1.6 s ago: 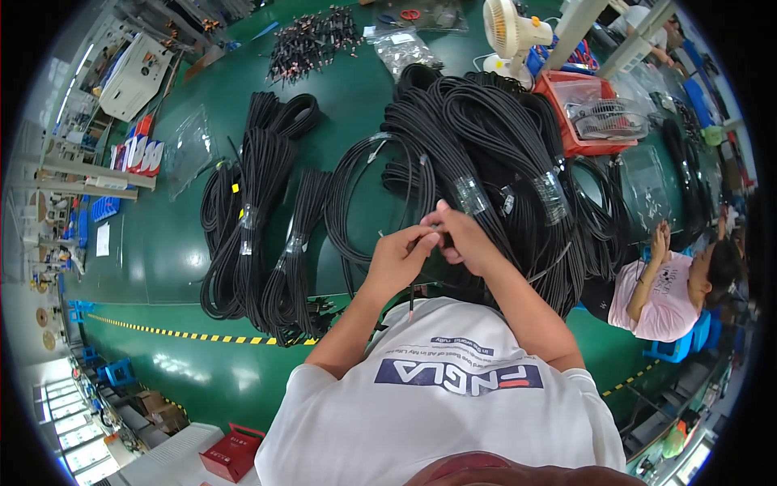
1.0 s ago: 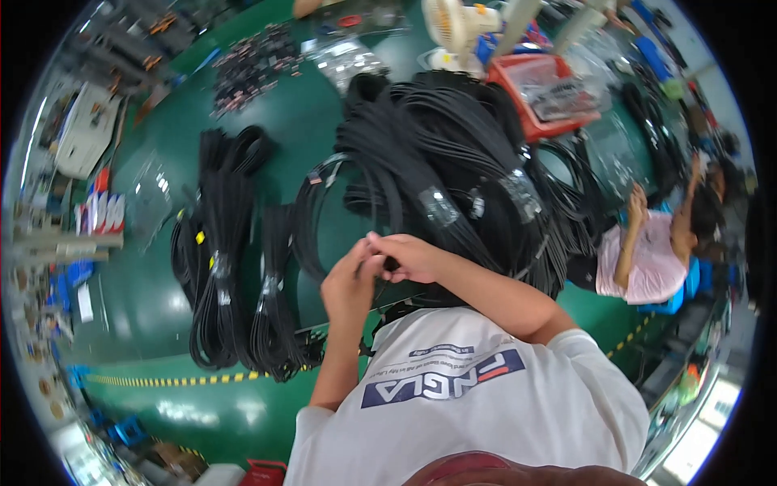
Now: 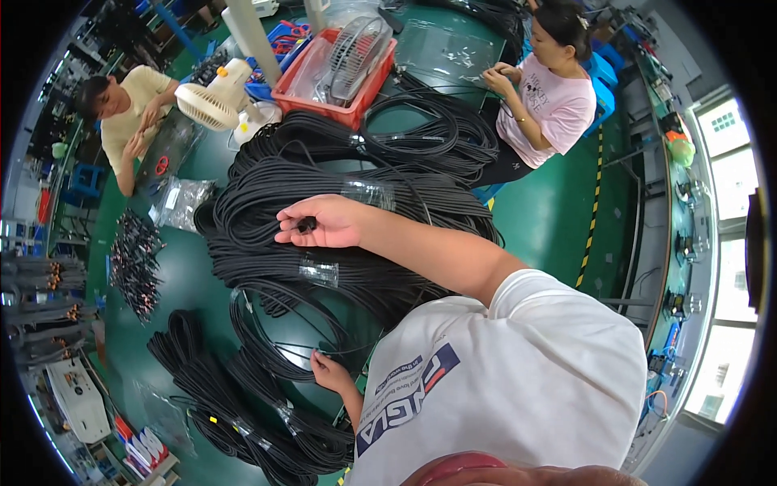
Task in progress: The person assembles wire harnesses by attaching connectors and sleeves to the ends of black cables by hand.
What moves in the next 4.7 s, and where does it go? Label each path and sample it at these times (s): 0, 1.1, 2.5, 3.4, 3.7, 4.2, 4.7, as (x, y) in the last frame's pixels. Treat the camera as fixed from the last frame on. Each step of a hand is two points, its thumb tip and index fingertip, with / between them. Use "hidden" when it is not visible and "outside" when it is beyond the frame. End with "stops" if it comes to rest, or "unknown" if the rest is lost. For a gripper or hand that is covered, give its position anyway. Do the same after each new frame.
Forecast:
small black connector: (306, 225) (222, 160) (184, 227) hidden hidden hidden hidden
black cable with stripped end: (346, 351) (367, 359) (369, 343) (370, 340) (361, 344) (388, 362) (388, 351)
left hand: (317, 354)/(314, 350) (331, 353)/(329, 352) (341, 341)/(330, 338) (334, 343)/(325, 340) (321, 349)/(312, 344) (363, 385)/(367, 369) (320, 361)/(333, 353)
right hand: (289, 207)/(282, 218) (211, 159)/(211, 160) (175, 228)/(177, 229) (150, 236)/(153, 239) (258, 266)/(256, 263) (370, 342)/(344, 331) (447, 216)/(439, 217)

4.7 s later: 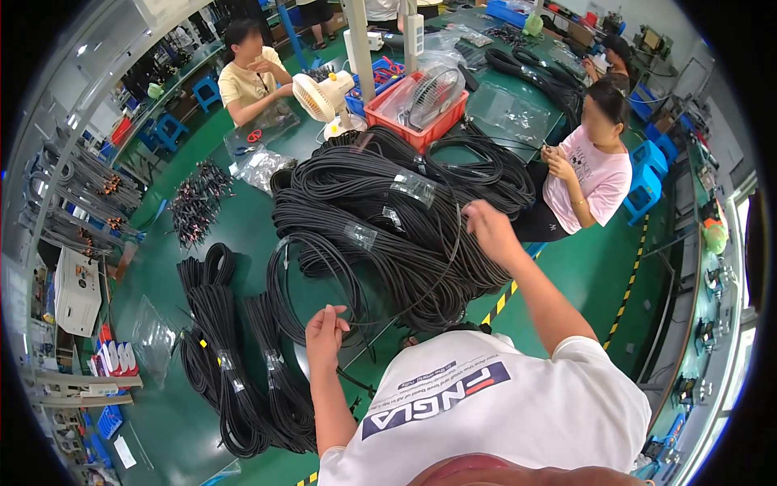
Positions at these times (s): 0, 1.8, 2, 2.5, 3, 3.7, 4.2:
black cable with stripped end: (395, 316) (463, 288) (463, 290) (465, 284) (469, 275) (455, 287) (440, 299)
left hand: (332, 307)/(346, 308) (339, 336)/(347, 348) (339, 337)/(346, 349) (339, 340)/(346, 350) (342, 336)/(349, 345) (338, 337)/(345, 348) (336, 334)/(343, 344)
right hand: (473, 210)/(467, 214) (394, 57)/(390, 62) (395, 64)/(392, 66) (389, 66)/(387, 68) (391, 61)/(389, 64) (418, 78)/(409, 80) (516, 61)/(499, 53)

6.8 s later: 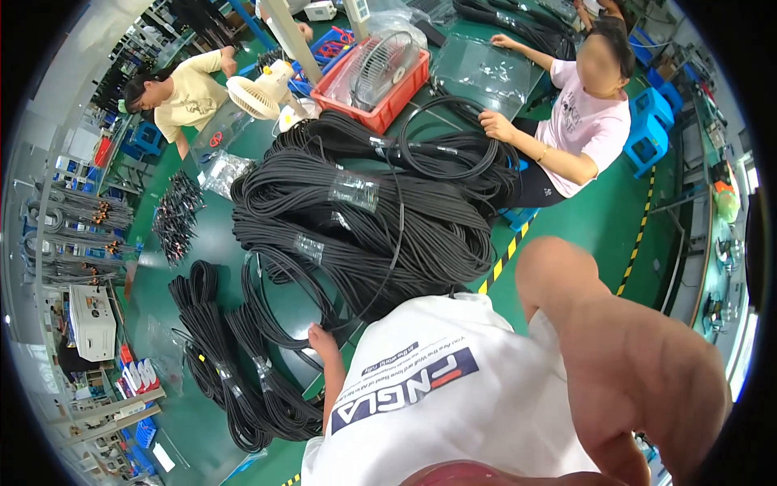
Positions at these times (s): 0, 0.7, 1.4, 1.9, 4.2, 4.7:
black cable coil with yellow tag: (448, 137) (448, 137) (448, 137) (409, 153) (578, 171) (422, 184)
black cable with stripped end: (391, 267) (406, 276) (346, 337) (361, 296) (361, 415) (298, 429)
left hand: (312, 326)/(323, 332) (311, 329)/(320, 334) (309, 331)/(319, 337) (304, 346)/(314, 347) (311, 428)/(310, 422) (260, 442)/(265, 440)

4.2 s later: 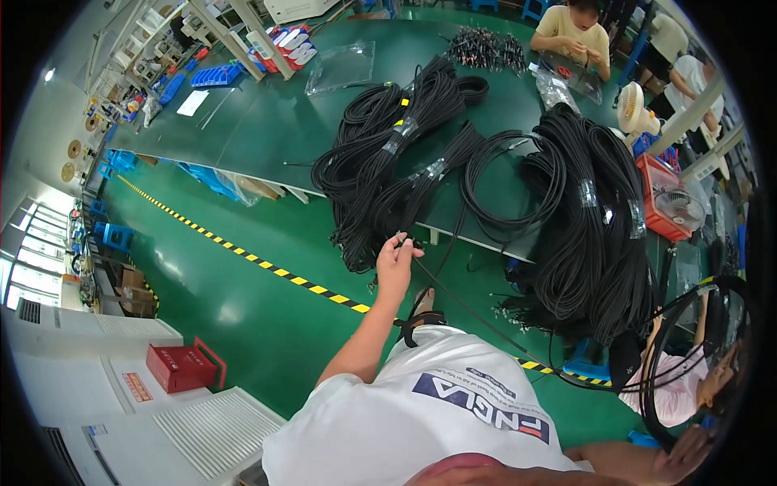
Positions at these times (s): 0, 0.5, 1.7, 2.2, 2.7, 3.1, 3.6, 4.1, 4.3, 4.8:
black cable coil with yellow tag: (697, 360) (671, 249) outside (637, 430) (616, 324) (594, 162) (525, 170) (518, 185) stops
black cable with stripped end: (449, 292) (395, 227) (460, 265) (506, 240) (418, 231) (376, 202) (375, 185) (394, 144) (410, 154) (475, 253)
left hand: (409, 242)/(407, 238) (350, 186)/(354, 191) (461, 156)/(460, 162) (529, 220)/(525, 218) (399, 131)/(404, 135) (296, 140)/(305, 141) (278, 121)/(288, 121) (301, 125)/(308, 128) (357, 139)/(362, 141) (472, 256)/(469, 260)

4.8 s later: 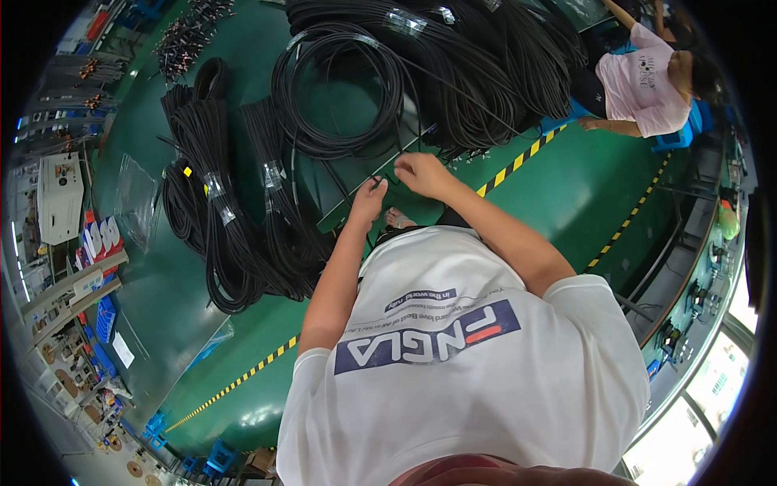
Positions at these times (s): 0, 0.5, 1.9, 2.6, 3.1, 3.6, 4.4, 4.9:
black cable with stripped end: (381, 179) (422, 193) (398, 195) (411, 180) (407, 200) (389, 201) (368, 208) (364, 210)
left hand: (383, 180)/(384, 183) (370, 173)/(379, 185) (364, 179)/(379, 163) (381, 188)/(394, 190) (364, 196)/(376, 190) (352, 198)/(362, 190) (328, 205)/(339, 196) (342, 223)/(340, 206)
right hand: (398, 170)/(400, 167) (468, 178)/(485, 173) (382, 214)/(386, 203) (397, 197)/(400, 206) (439, 204)/(419, 215) (414, 203)/(406, 192) (381, 213)/(380, 206) (376, 216)/(372, 204)

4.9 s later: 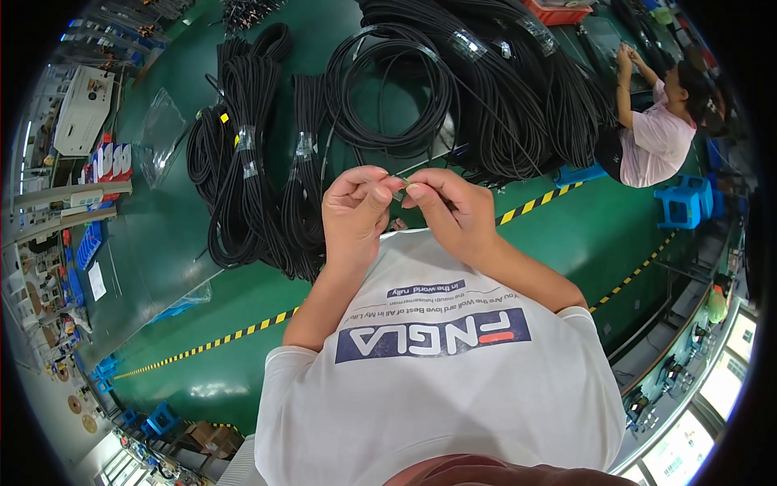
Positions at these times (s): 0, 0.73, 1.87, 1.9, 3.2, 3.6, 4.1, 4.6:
black cable with stripped end: (402, 183) (408, 194) stops
left hand: (379, 188)/(380, 175) (373, 177)/(386, 179) (380, 176)/(393, 185) (380, 175)/(393, 185) (388, 188)/(384, 184) (383, 181)/(391, 187) stops
right hand: (413, 191)/(410, 182) (415, 202)/(419, 199) (423, 206)/(427, 200) (424, 206)/(427, 200) (427, 211)/(423, 200) (427, 212)/(423, 201) (427, 216)/(423, 201) (428, 209)/(424, 198)

